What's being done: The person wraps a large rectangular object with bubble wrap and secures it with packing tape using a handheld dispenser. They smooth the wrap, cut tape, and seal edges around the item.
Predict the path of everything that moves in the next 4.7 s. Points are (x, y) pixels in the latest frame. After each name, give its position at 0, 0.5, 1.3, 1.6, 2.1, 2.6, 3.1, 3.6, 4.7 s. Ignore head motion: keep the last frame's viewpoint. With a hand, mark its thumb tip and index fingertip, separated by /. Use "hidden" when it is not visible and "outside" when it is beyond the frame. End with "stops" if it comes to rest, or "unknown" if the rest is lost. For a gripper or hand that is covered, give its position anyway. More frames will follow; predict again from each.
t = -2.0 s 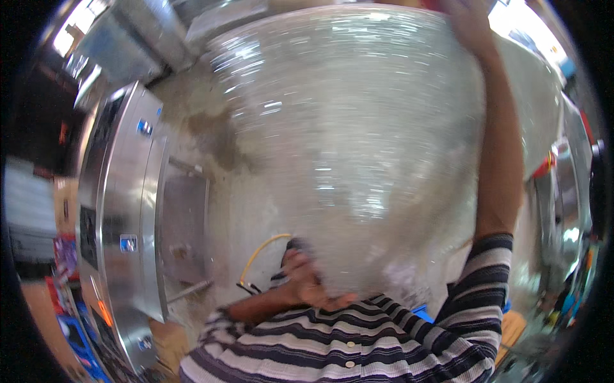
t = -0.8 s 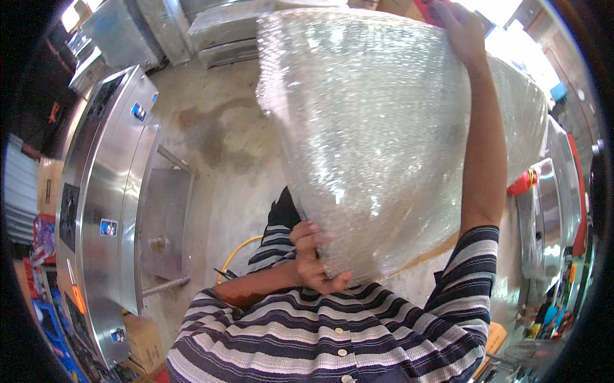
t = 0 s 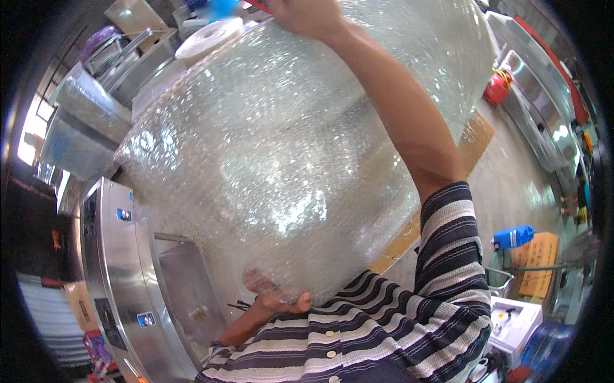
large bubble-wrapped rectangular object: (307, 134) (325, 124) (303, 148) (297, 155) (299, 142) (307, 140) (305, 138) (304, 139) (294, 141)
red handheld tape dispenser: (257, 5) outside (344, 141) (350, 154) (377, 197) (400, 256) (394, 256) (391, 257) (391, 260)
left hand: (304, 297)/(296, 277) (301, 291)/(281, 263) (291, 296)/(279, 274) (291, 298)/(284, 279) (290, 298)/(281, 275) (279, 297)/(273, 275) (245, 268)/(235, 248) (226, 243)/(215, 224) (213, 249)/(203, 232)
right hand: outside outside (346, 127)/(358, 152) (348, 140)/(357, 163) (382, 189)/(391, 212) (405, 257)/(407, 266) (398, 261)/(400, 259) (396, 261)/(398, 260) (394, 263)/(394, 264)

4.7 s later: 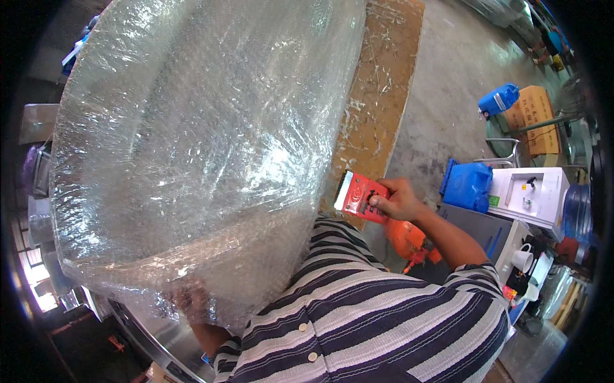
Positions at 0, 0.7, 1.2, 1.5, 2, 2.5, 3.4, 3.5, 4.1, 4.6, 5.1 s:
large bubble-wrapped rectangular object: (201, 134) (203, 110) (197, 86) (202, 81) (227, 30) (221, 22) (252, 15) (250, 16) outside outside outside
red handheld tape dispenser: (365, 197) (324, 187) (322, 176) (389, 90) hidden (50, 75) hidden hidden hidden hidden hidden
left hand: (192, 280)/(179, 268) (185, 265)/(174, 252) (182, 256)/(173, 244) (182, 260)/(174, 245) (191, 256)/(185, 243) (104, 257)/(96, 231) (53, 184)/(61, 197) (57, 192)/(64, 203) (61, 205)/(66, 229) (74, 233)/(82, 258) unknown
right hand: (368, 201)/(373, 198) (323, 187)/(328, 187) (319, 192)/(339, 185) (387, 89)/(390, 99) unknown

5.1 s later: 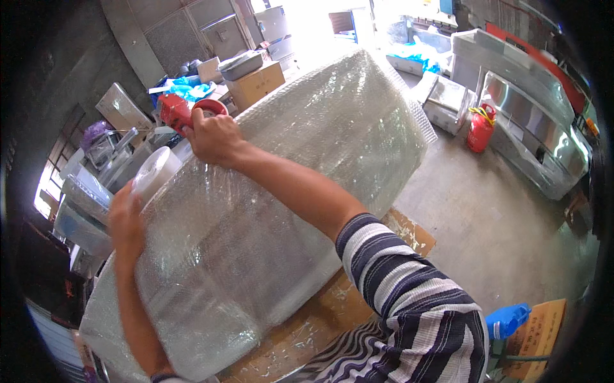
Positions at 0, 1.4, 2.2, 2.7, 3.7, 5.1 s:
large bubble-wrapped rectangular object: (259, 215) (278, 195) (278, 196) (281, 191) (290, 180) (268, 199)
red handheld tape dispenser: (187, 112) (373, 128) (381, 144) (393, 148) (417, 203) (419, 216)
left hand: (134, 201)/(131, 189) (169, 158)/(163, 177) (171, 161)/(157, 187) (174, 160)/(158, 187) (167, 159)/(155, 177) (143, 161)/(136, 181)
right hand: (186, 134)/(201, 125) (371, 119)/(379, 134) (376, 134)/(381, 146) (389, 138)/(390, 149) (416, 198)/(421, 214) (422, 213)/(424, 222)

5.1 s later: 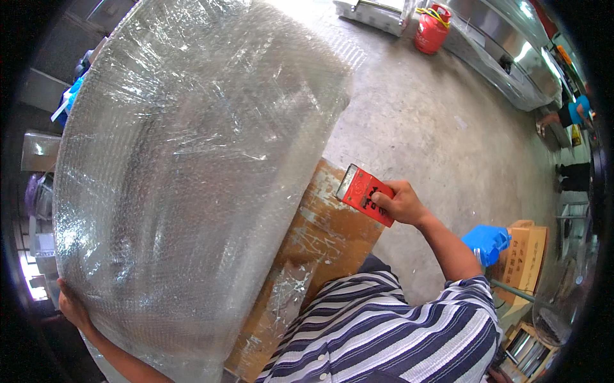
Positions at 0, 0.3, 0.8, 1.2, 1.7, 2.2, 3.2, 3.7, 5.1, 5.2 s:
large bubble-wrapped rectangular object: (182, 196) (183, 200) (169, 199) (146, 183) (153, 197) (197, 185) (225, 279) (210, 362) stops
red handheld tape dispenser: (366, 194) (364, 192) (313, 177) (291, 178) (311, 182) (390, 67) (309, 98) (457, 136) (404, 218) (405, 218)
left hand: (58, 279)/(70, 284) (59, 281)/(70, 284) (60, 282)/(66, 284) (56, 279)/(58, 276) (60, 278)/(60, 276) (74, 281)/(79, 295) (263, 365)/(241, 381) outside/(236, 370) (276, 275)/(241, 226) (242, 300)/(211, 242)
right hand: (371, 195)/(375, 199) (369, 192)/(369, 194) (311, 172)/(313, 175) (289, 178)/(295, 179) (311, 187)/(327, 184) (371, 98)/(382, 71) (319, 147)/(325, 102) (437, 174)/(454, 118) (405, 227)/(402, 221) (407, 227)/(403, 219)

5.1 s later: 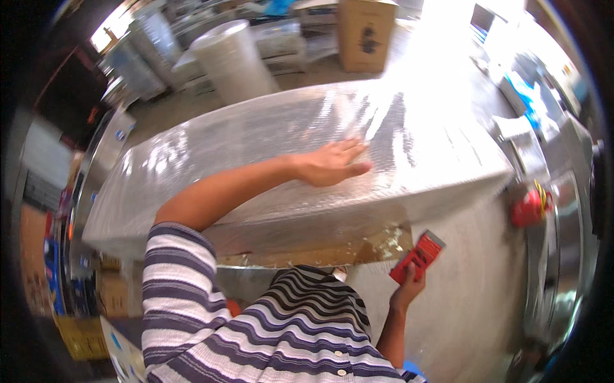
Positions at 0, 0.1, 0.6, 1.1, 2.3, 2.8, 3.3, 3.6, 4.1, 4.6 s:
red handheld tape dispenser: (417, 259) (418, 259) (416, 260) (427, 294) (102, 177) (107, 179) (92, 246) (122, 299) (139, 290) (139, 281)
left hand: (367, 168)/(361, 141) (348, 149)/(347, 123) (160, 181)/(157, 169) (112, 204)/(112, 189) (105, 218)/(111, 207) (112, 253)/(120, 247) (137, 258)/(142, 249) (141, 249)/(143, 244) (144, 238)/(146, 233) (143, 241)/(144, 236)
right hand: (413, 264)/(413, 261) (414, 264)/(414, 260) (413, 265)/(418, 261) (418, 289)/(438, 290) (101, 190)/(108, 180) (107, 190)/(114, 186) (81, 242)/(84, 250) (118, 293)/(124, 298) (136, 288)/(139, 288) (138, 285)/(139, 280)

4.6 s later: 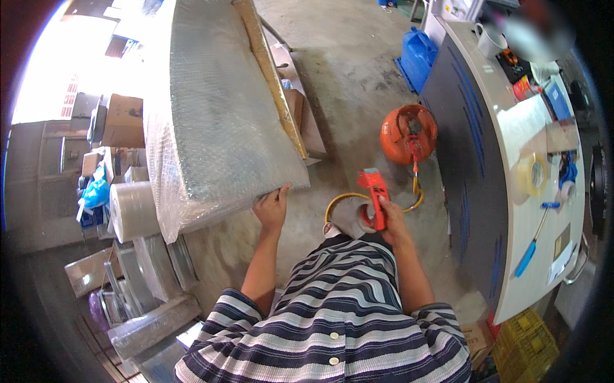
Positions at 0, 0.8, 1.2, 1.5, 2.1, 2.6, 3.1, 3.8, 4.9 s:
red handheld tape dispenser: (375, 199) (308, 196) (302, 198) (297, 203) (280, 225) (281, 238) (337, 225) (317, 207) (268, 210)
left hand: (285, 186)/(281, 190) (284, 184)/(276, 197) (285, 180)/(277, 192) (283, 181)/(273, 194) (293, 220)/(295, 186) (284, 226)/(283, 190) (320, 199)/(328, 199) (301, 147)/(309, 135) (279, 166)/(276, 155)
right hand: (381, 197)/(374, 202) (316, 188)/(308, 195) (312, 193)/(302, 198) (307, 199)/(295, 202) (282, 211)/(272, 210) (280, 237)/(287, 239) (340, 236)/(341, 228) (325, 204)/(311, 219) (274, 202)/(261, 205)

